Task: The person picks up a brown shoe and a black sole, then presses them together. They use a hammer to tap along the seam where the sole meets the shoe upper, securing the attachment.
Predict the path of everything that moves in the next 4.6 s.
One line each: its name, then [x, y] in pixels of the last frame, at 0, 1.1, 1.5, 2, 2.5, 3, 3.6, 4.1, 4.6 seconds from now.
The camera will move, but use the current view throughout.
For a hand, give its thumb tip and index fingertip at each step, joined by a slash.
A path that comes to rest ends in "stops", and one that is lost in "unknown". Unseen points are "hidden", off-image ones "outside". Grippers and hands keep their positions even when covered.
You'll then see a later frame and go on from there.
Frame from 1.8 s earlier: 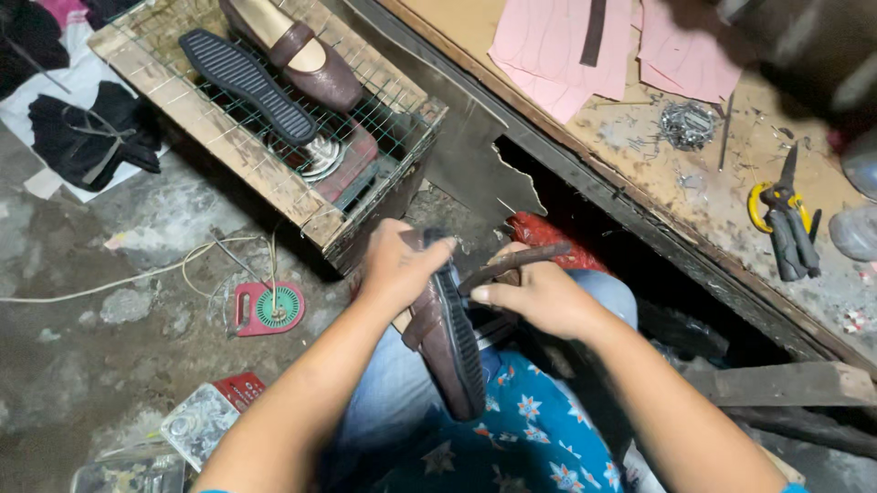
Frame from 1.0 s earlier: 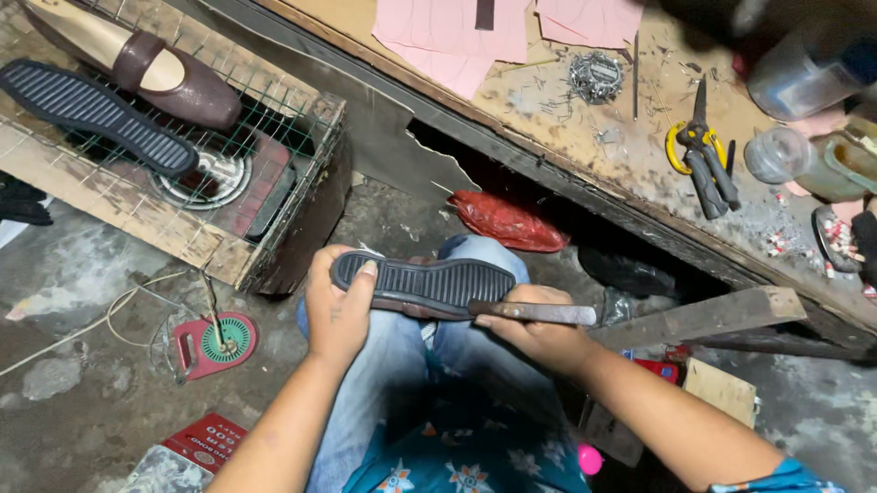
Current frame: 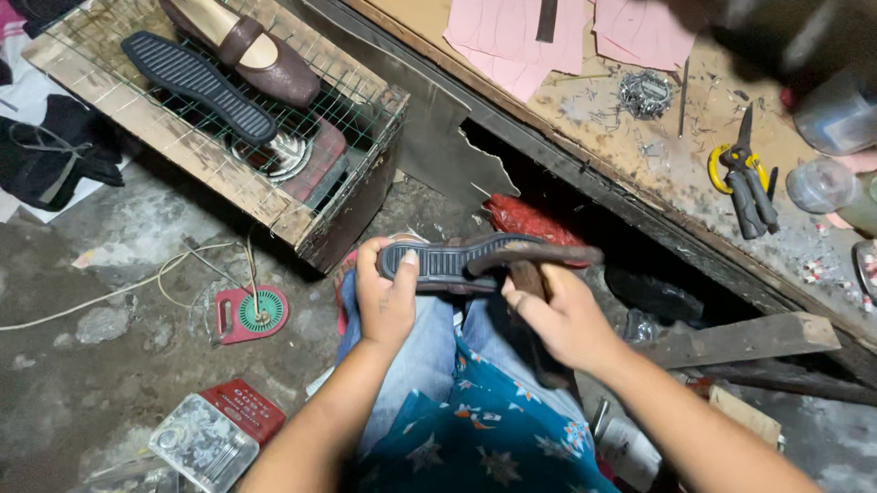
brown strap shoe with black sole: [455, 266] [467, 272] [477, 275] [480, 277] [484, 279] [481, 278] [469, 276] [464, 278] [412, 328]
cobbler's hammer with wooden handle: [528, 263] [702, 338] [533, 261] [734, 337] [578, 312] [660, 272] [794, 398] [608, 327] [500, 283]
left hand: [412, 255]/[398, 242] [414, 261]/[403, 243] [458, 307]/[463, 237] [453, 303]/[470, 251] [454, 299]/[470, 253] [456, 280]/[469, 250] [425, 305]/[417, 252] [422, 297]/[416, 244] [419, 255]/[415, 249]
right hand: [509, 309]/[505, 296] [542, 336]/[552, 299] [553, 340]/[559, 316] [645, 389]/[636, 368] [601, 360]/[622, 349] [607, 329]/[612, 319] [637, 381]/[613, 340] [571, 343]/[568, 312] [469, 313]/[476, 304]

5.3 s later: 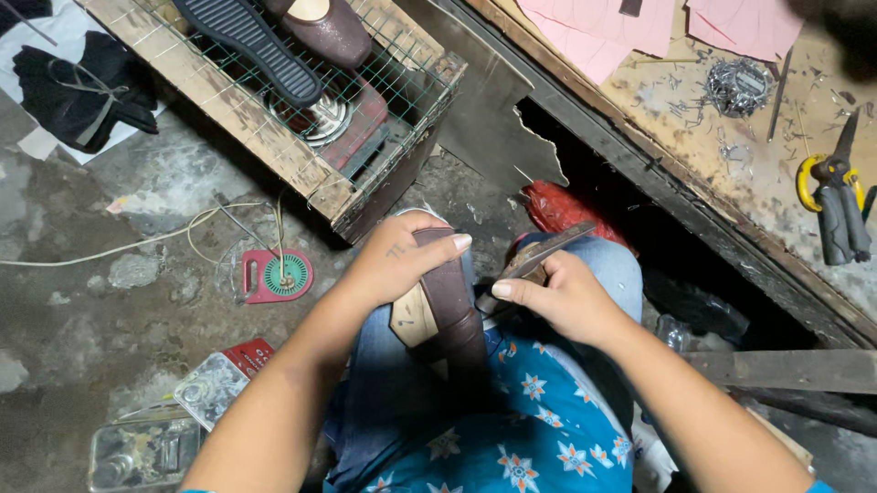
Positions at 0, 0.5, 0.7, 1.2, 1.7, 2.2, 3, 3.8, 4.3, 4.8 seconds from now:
brown strap shoe with black sole: [449, 312] [451, 313] [447, 319] [445, 317] [431, 317] [433, 314] [436, 317] [434, 319] [434, 319] [443, 323]
cobbler's hammer with wooden handle: [537, 260] [515, 242] [539, 282] [541, 305] [541, 309] [509, 319] [509, 337] [529, 383] [552, 399] [509, 330]
left hand: [463, 245]/[452, 237] [467, 244]/[456, 243] [458, 244]/[450, 247] [454, 239]/[451, 241] [429, 241]/[435, 238] [425, 233]/[433, 232] [432, 238]/[436, 238] [430, 241]/[434, 244] [432, 248]/[435, 244] [430, 231]/[435, 241]
right hand: [500, 290]/[506, 288] [479, 290]/[487, 271] [500, 304]/[514, 297] [496, 320]/[509, 316] [519, 346]/[521, 292] [479, 325]/[476, 289] [478, 339]/[480, 308] [499, 376]/[492, 341] [510, 392]/[502, 356] [472, 320]/[481, 282]

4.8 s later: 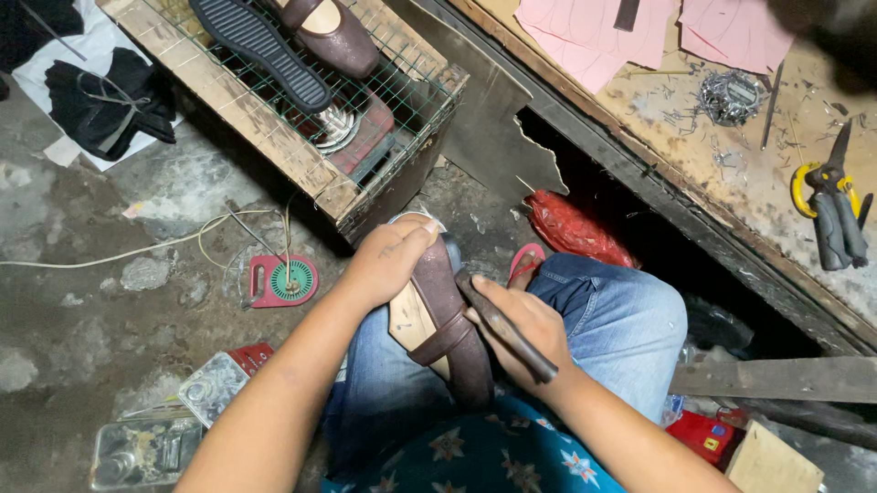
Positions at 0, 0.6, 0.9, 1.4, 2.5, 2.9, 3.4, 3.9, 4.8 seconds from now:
brown strap shoe with black sole: [441, 322] [436, 321] [443, 324] [452, 318] [453, 325] [448, 321] [467, 259] [472, 292] [455, 362]
cobbler's hammer with wooden handle: [504, 327] [537, 291] [529, 264] [518, 258] [529, 298] [541, 293] [628, 310] [596, 357] [600, 367]
left hand: [430, 231]/[434, 243] [434, 238]/[441, 238] [448, 235]/[462, 245] [467, 242]/[462, 248] [473, 243]/[465, 247] [450, 247]/[458, 235] [484, 312]/[490, 224] [497, 329]/[497, 264] [478, 394]/[486, 336]
right hand: [469, 317]/[477, 279] [497, 300]/[517, 296] [491, 285]/[518, 280] [479, 281]/[512, 265] [498, 306]/[524, 294] [507, 308]/[520, 288] [559, 317]/[575, 290] [527, 335]/[569, 336] [531, 386]/[565, 379]

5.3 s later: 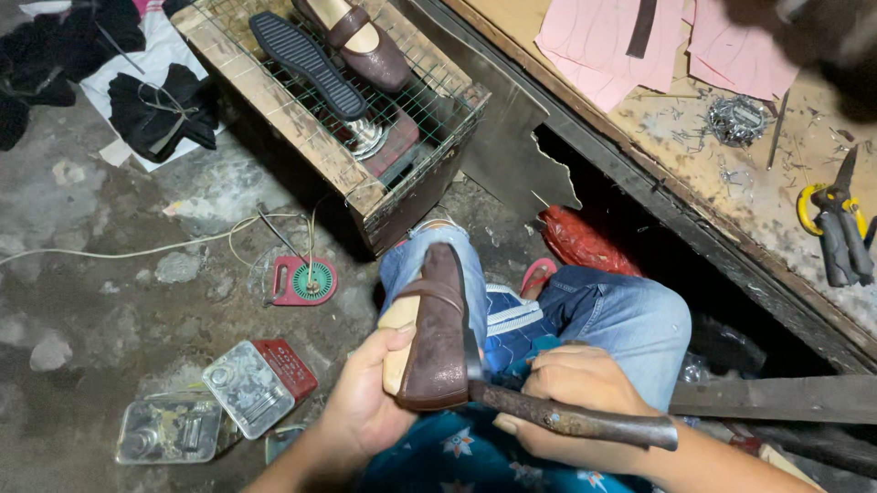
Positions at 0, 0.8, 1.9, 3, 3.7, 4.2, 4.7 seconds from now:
brown strap shoe with black sole: [437, 333] [446, 246] [457, 249] [447, 249] [450, 248] [450, 306] [449, 302]
cobbler's hammer with wooden handle: [569, 418] [533, 339] [530, 313] [531, 294] [529, 296] [546, 322] [538, 301]
left hand: [404, 323]/[438, 306] [438, 262]/[447, 242] [443, 269]/[454, 245] [431, 275]/[445, 252] [441, 289]/[451, 253] [433, 218]/[422, 216] [431, 225]/[420, 220]
right hand: [502, 420]/[536, 407] [490, 345]/[501, 339] [486, 321]/[504, 322] [500, 294]/[508, 303] [491, 317]/[504, 286] [519, 332]/[518, 330] [499, 318]/[515, 319]

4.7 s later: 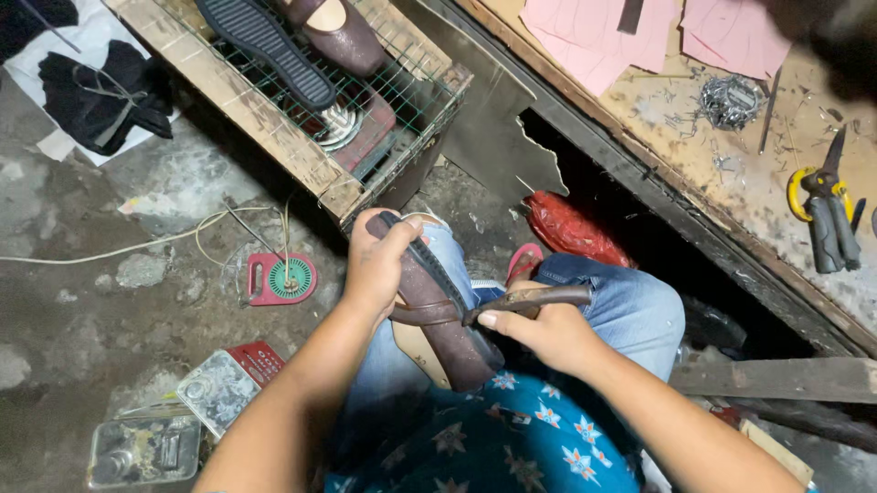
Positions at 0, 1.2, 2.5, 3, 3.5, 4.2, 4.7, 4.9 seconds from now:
brown strap shoe with black sole: [434, 304] [439, 323] [438, 322] [444, 330] [449, 316] [448, 328] [438, 320] [439, 320]
cobbler's hammer with wooden handle: [528, 300] [534, 336] [522, 351] [531, 303] [532, 332] [518, 321] [525, 280] [532, 303]
left hand: [412, 223]/[400, 217] [453, 234]/[448, 240] [448, 235]/[446, 247] [460, 243]/[443, 229] [462, 230]/[429, 212] [462, 238]/[441, 224] [450, 230]/[440, 224] [437, 229]/[433, 226]
right hand: [488, 320]/[504, 319] [491, 351]/[522, 348] [483, 359]/[492, 357] [491, 333]/[494, 335] [484, 333]/[497, 343] [479, 312]/[491, 315] [515, 306]/[522, 283] [520, 327]/[515, 300]

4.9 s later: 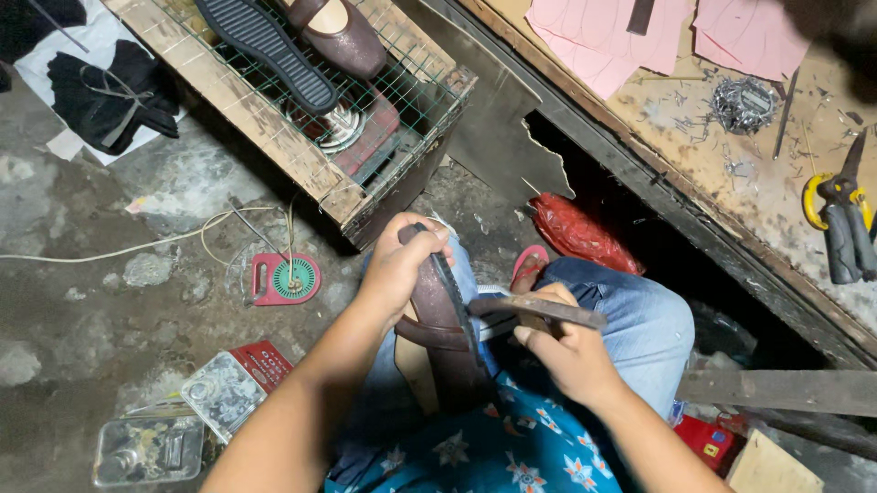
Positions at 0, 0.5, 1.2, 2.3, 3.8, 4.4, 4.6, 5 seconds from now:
cobbler's hammer with wooden handle: [534, 311] [524, 288] [570, 249] [507, 319] [488, 291] [544, 383] [536, 383] [535, 376]
left hand: [439, 234]/[435, 230] [450, 231]/[438, 229] [432, 229]/[444, 240] [441, 225]/[450, 240] [428, 215]/[441, 236] [420, 227]/[435, 246] [419, 227]/[436, 242] [413, 227]/[426, 246]
right hand: [522, 335]/[517, 307] [479, 295]/[496, 289] [545, 284]/[552, 225] [475, 317]/[483, 283] [460, 295]/[462, 263] [509, 385]/[511, 368] [494, 375]/[500, 362] [493, 375]/[494, 362]

